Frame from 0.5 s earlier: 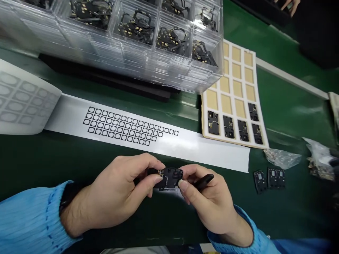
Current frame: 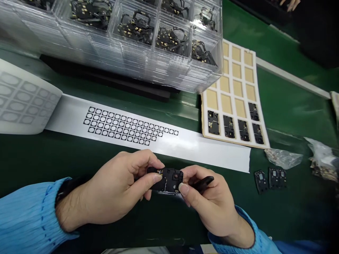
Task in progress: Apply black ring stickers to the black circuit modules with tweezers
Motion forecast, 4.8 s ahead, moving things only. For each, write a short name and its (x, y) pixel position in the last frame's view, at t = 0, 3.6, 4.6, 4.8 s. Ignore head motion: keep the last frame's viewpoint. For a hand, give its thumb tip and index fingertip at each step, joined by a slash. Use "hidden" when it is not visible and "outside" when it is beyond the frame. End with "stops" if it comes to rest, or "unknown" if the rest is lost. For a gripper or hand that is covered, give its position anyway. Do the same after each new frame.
black tweezers: (203, 183) (186, 242) outside outside
black circuit module: (261, 181) (261, 181) (224, 173) (183, 181)
left hand: (159, 175)/(162, 174) (227, 190)/(232, 189) (217, 176)/(220, 184) (172, 188)/(183, 185)
right hand: (180, 183)/(179, 187) outside/(174, 251) outside outside

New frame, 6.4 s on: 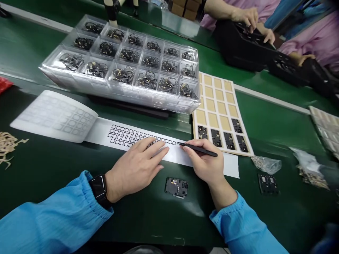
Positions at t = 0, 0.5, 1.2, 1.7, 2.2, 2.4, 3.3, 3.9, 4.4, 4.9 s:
black tweezers: (199, 149) (197, 149) (197, 149) (198, 150) (220, 173) (214, 177) (210, 175) stops
black circuit module: (176, 187) (176, 187) (176, 187) (176, 187) (179, 187) (176, 177) stops
black ring sticker: (174, 143) (174, 143) (174, 143) (175, 143) (188, 165) (182, 173) stops
left hand: (163, 164)/(170, 149) (172, 163)/(175, 145) (171, 162)/(177, 149) (171, 163)/(177, 151) (176, 190)/(176, 175) (172, 180)/(169, 176) (176, 184)/(176, 171) stops
right hand: (186, 147)/(187, 146) (184, 149)/(186, 148) (185, 149)/(186, 147) (186, 149)/(186, 145) (201, 171)/(206, 168) (197, 177)/(200, 175) (194, 176)/(195, 175) stops

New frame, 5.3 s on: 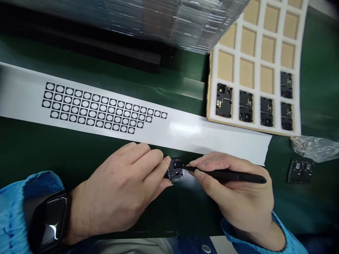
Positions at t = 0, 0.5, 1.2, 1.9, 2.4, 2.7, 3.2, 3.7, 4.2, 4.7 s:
black tweezers: (226, 174) (225, 175) (227, 184) (235, 205) (228, 210) (227, 211) (224, 196) (222, 194) (227, 205) (222, 210)
left hand: (166, 181)/(171, 161) (165, 179)/(171, 161) (156, 180)/(175, 167) (159, 181)/(176, 166) (162, 181)/(168, 173) (163, 181)/(169, 172) (161, 181)/(167, 174) (162, 182)/(168, 173) (164, 183)/(170, 172) (162, 183)/(171, 171)
right hand: (197, 172)/(198, 171) (196, 171)/(198, 171) (197, 179)/(198, 178) (201, 190)/(204, 187) (199, 187)/(196, 193) (199, 188)/(198, 195) (195, 184)/(197, 183) (193, 183)/(195, 181) (198, 186)/(199, 189) (196, 187)/(193, 190)

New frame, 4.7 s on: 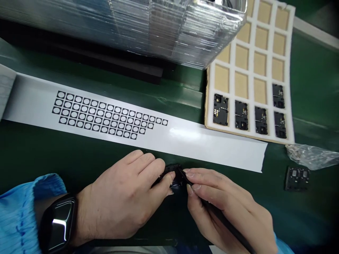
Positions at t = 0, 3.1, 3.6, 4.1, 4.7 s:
black tweezers: (220, 215) (219, 154) hidden hidden (197, 166)
black circuit module: (172, 176) hidden hidden (329, 190) (329, 190)
black circuit module: (291, 178) (291, 178) (303, 174) (198, 186) (162, 193)
black circuit module: (302, 179) (302, 179) (318, 181) (214, 187) (176, 181)
right hand: (195, 192)/(192, 195) (199, 145)/(200, 132) (305, 175)/(310, 171) (197, 194)/(213, 178) (190, 170)/(184, 158)

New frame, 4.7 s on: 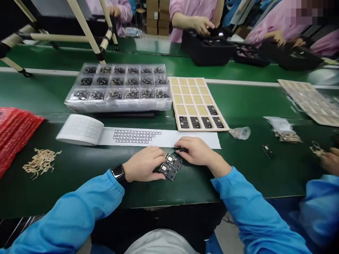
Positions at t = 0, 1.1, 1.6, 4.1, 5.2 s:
black tweezers: (182, 150) (183, 165) (181, 161) (206, 107) (181, 138)
black circuit module: (168, 170) (158, 154) (156, 155) (159, 159) (158, 157)
small clear bag of gold parts: (240, 133) (240, 133) (240, 133) (186, 114) (140, 119)
left hand: (167, 176)/(164, 163) (157, 173)/(159, 149) (155, 162)/(156, 153) (165, 161)/(165, 153) (136, 128)/(137, 126)
right hand: (179, 153)/(174, 148) (184, 170)/(182, 163) (182, 162)/(178, 158) (177, 111)/(174, 109) (177, 137)/(176, 138)

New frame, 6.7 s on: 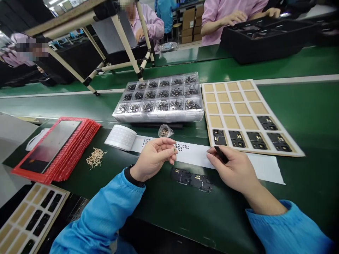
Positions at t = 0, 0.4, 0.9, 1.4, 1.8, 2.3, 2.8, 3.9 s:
black tweezers: (221, 155) (206, 162) (209, 166) (210, 172) (210, 170) (210, 170) (208, 174) hidden
tiny gold part: (176, 151) (180, 158) (186, 166) (192, 175) (195, 178) (191, 171) (192, 170) hidden
left hand: (178, 149)/(176, 145) (184, 173)/(195, 169) (183, 176)/(200, 169) (192, 177)/(195, 172) (189, 178)/(200, 183) (190, 170)/(189, 171) (194, 169)/(192, 173) (217, 214)/(211, 211)
right hand: (210, 154)/(209, 155) (194, 169)/(193, 172) (192, 176)/(196, 182) (196, 180)/(193, 184) (195, 181)/(193, 186) (196, 173)/(194, 177) (194, 172)/(191, 175) unknown

